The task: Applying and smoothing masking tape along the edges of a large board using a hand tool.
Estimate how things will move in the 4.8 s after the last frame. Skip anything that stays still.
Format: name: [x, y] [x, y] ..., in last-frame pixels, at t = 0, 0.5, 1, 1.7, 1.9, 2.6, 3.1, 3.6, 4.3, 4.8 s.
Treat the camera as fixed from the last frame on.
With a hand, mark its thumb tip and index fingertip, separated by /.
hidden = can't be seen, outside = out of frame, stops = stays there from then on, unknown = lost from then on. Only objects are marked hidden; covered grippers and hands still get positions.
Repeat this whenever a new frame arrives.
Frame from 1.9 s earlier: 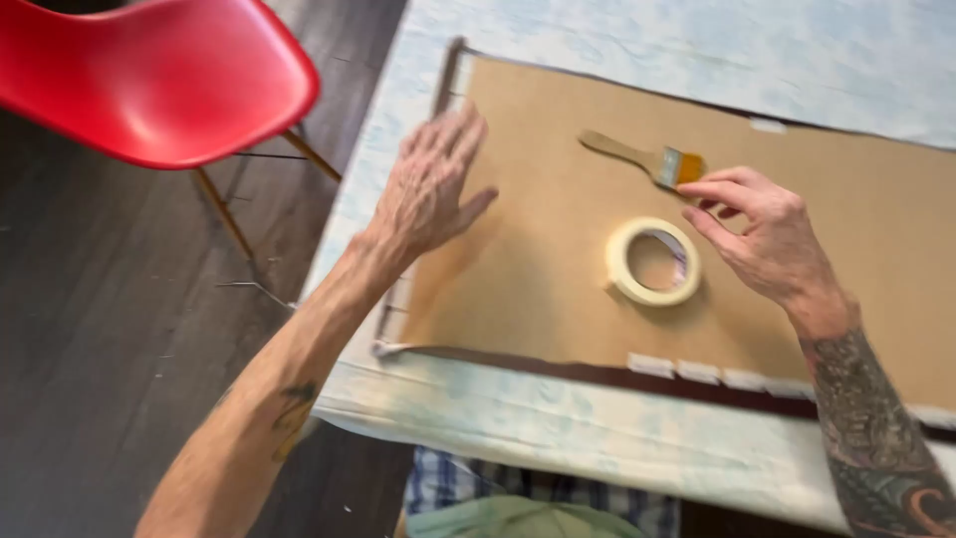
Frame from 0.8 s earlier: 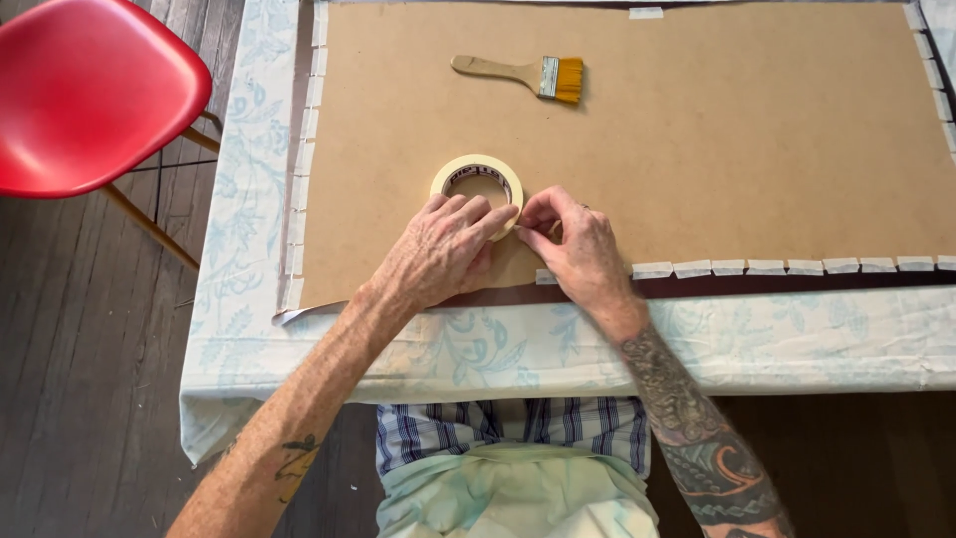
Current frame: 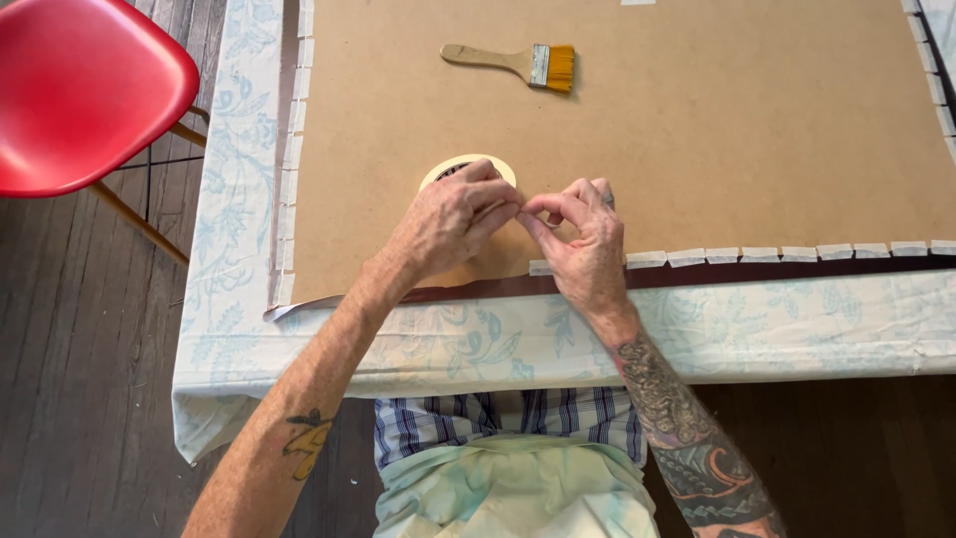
roll of cream masking tape: [469, 188] [449, 172] stops
short strip of masking tape: [523, 209] [555, 250] [509, 270] stops
left hand: [517, 208]/[519, 211] [490, 207]/[515, 153] [510, 285]/[503, 261] [491, 271]/[496, 265] [497, 269]/[490, 273] [485, 275]/[488, 261] [485, 277]/[489, 261] [483, 275]/[491, 264] [482, 281]/[493, 260] [481, 288]/[484, 269]
right hand: [519, 214]/[526, 209] [547, 267]/[547, 234] [504, 284]/[505, 252] [510, 281]/[503, 247] [505, 271]/[521, 253] [505, 278]/[518, 252] [505, 277]/[514, 255] [506, 276]/[513, 259] [515, 281]/[507, 263] [522, 276]/[515, 260]

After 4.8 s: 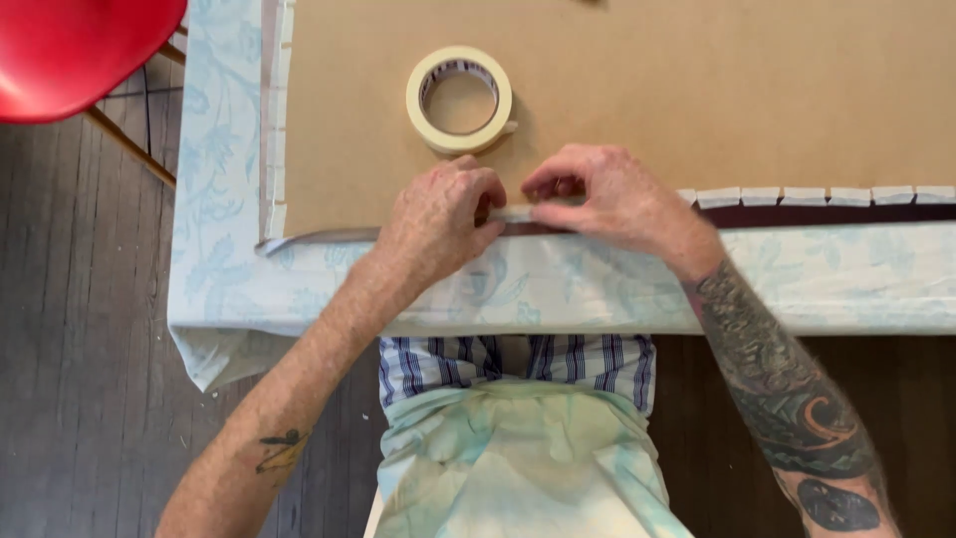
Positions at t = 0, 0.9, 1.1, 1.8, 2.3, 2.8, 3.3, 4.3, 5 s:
left hand: [492, 229]/[496, 209] [499, 221]/[489, 218] [499, 222]/[490, 220] [500, 224]/[490, 224] [500, 219]/[490, 221] [496, 214]/[484, 218] [495, 215]/[489, 217] [490, 210]/[477, 196] [496, 217]/[474, 195]
right hand: [537, 216]/[530, 198] [522, 232]/[525, 218] [520, 225]/[531, 220] [516, 219]/[538, 216] [519, 218]/[546, 212] [520, 216]/[548, 210] [519, 219]/[544, 210] [535, 204]/[542, 189] [525, 213]/[535, 188]

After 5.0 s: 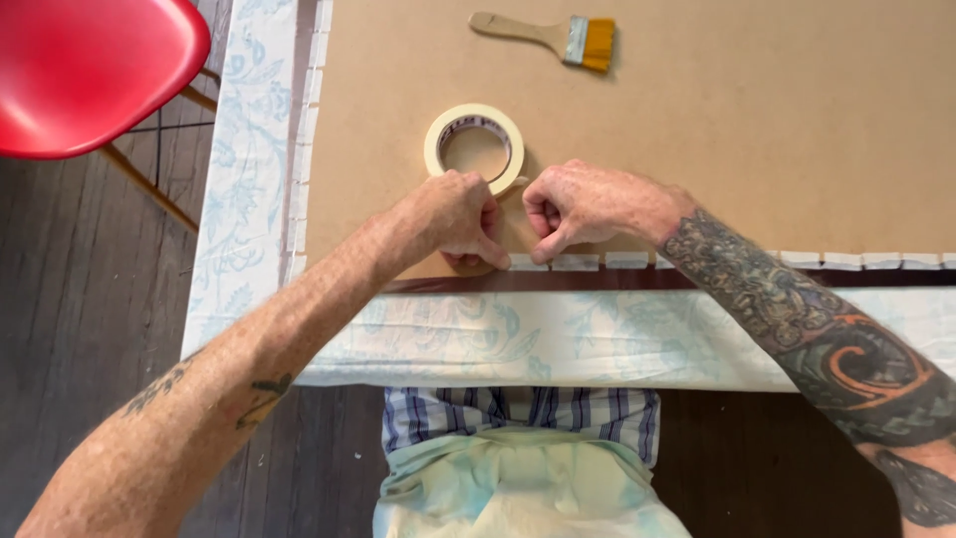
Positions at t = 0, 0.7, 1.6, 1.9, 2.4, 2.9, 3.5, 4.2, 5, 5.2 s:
wooden-handled paintbrush with orange bristles: [548, 36] [549, 45] [675, 217] [684, 247] [667, 251] [637, 246] [635, 248] [621, 249] [597, 238] [608, 233]
left hand: [508, 266]/[487, 244] [568, 329]/[543, 256] [609, 356]/[571, 276] [610, 350]/[573, 276] [613, 354]/[578, 277] [618, 364]/[575, 278] [618, 371]/[574, 288] [616, 367]/[570, 281] [617, 380]/[566, 282] [620, 382]/[567, 283]
right hand: [537, 265]/[547, 241] [576, 66]/[558, 45] [672, 239]/[610, 219] [680, 261]/[620, 252] [652, 274]/[621, 267] [614, 266]/[584, 263] [613, 268]/[583, 266] [629, 261]/[564, 254] [577, 261]/[529, 254] [590, 263]/[545, 256]

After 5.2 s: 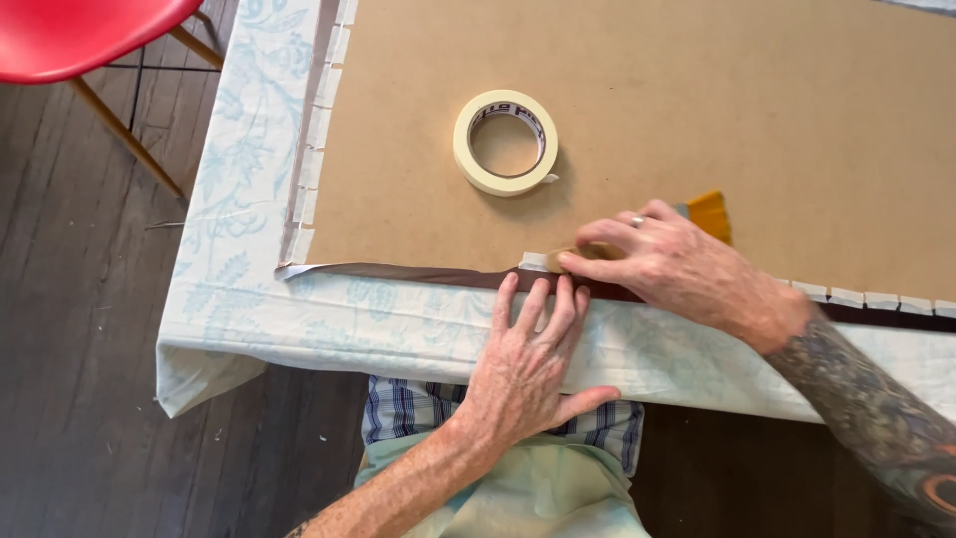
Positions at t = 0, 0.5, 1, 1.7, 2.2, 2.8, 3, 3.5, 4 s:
roll of cream masking tape: [505, 142] [505, 142] [505, 142] [505, 142] [505, 142] [500, 136] [494, 134] [477, 136] [472, 135]
wooden-handled paintbrush with orange bristles: [627, 239] [626, 251] [622, 253] [717, 186] [719, 194] stops
left hand: [621, 393]/[578, 286] [615, 394]/[581, 288] [607, 386]/[578, 295] [586, 331]/[564, 260] [600, 349]/[572, 262] [484, 196]/[517, 149] [492, 193]/[523, 152] [508, 186]/[529, 172] [515, 175]/[531, 159]
right hand: [605, 268]/[560, 255] [592, 276]/[551, 263] [582, 271]/[544, 264] [683, 197]/[665, 180] [627, 287]/[618, 268] [534, 183]/[553, 133] [538, 175]/[549, 136] [551, 182]/[563, 158] [547, 181]/[557, 138]

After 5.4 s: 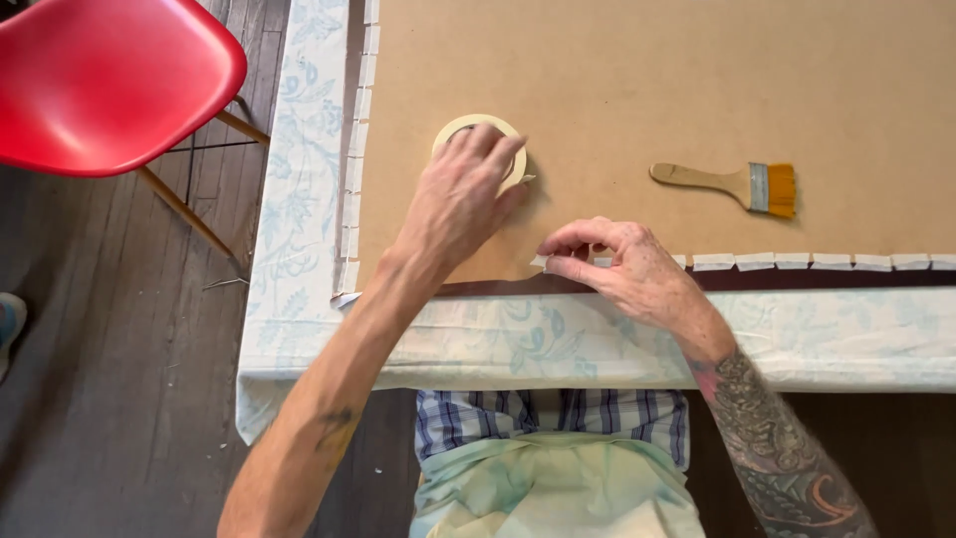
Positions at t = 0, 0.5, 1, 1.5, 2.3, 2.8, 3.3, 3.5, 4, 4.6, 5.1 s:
short strip of masking tape: [542, 262] [522, 265] [521, 266] [519, 274] stops
left hand: [517, 193]/[522, 148] [515, 273]/[517, 256] [516, 267]/[510, 269] [505, 275]/[499, 272] [504, 278]/[498, 274] [502, 282]/[496, 275] [499, 282]/[495, 276] [498, 278]/[496, 271] [499, 279]/[498, 276] [499, 269]/[487, 274] [501, 270]/[490, 277]
right hand: [542, 270]/[541, 259] [519, 274]/[514, 247] [522, 270]/[522, 266] [523, 273]/[528, 249] [520, 279]/[522, 254] [524, 277]/[522, 259] [525, 283]/[529, 267] [519, 275]/[529, 271] [520, 281]/[526, 270] [516, 276]/[535, 273] [521, 274]/[547, 270]

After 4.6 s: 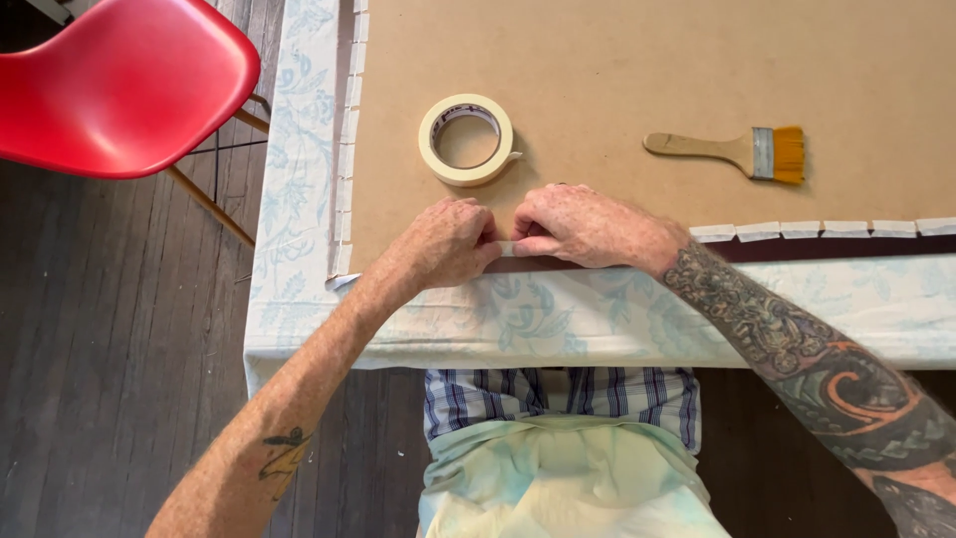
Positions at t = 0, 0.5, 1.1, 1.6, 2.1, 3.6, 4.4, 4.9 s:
left hand: [498, 250]/[487, 255] [499, 250]/[489, 258] [498, 247]/[482, 249] [496, 251]/[481, 228] [532, 306]/[523, 264] [573, 323]/[526, 259] [540, 323]/[524, 269] [491, 310]/[480, 277]
right hand: [510, 255]/[531, 252] [514, 252]/[542, 248] [522, 256]/[531, 248] [531, 251]/[532, 228] [549, 249]/[568, 254] [537, 244]/[559, 244] [520, 240]/[539, 240] [511, 251]/[531, 248]

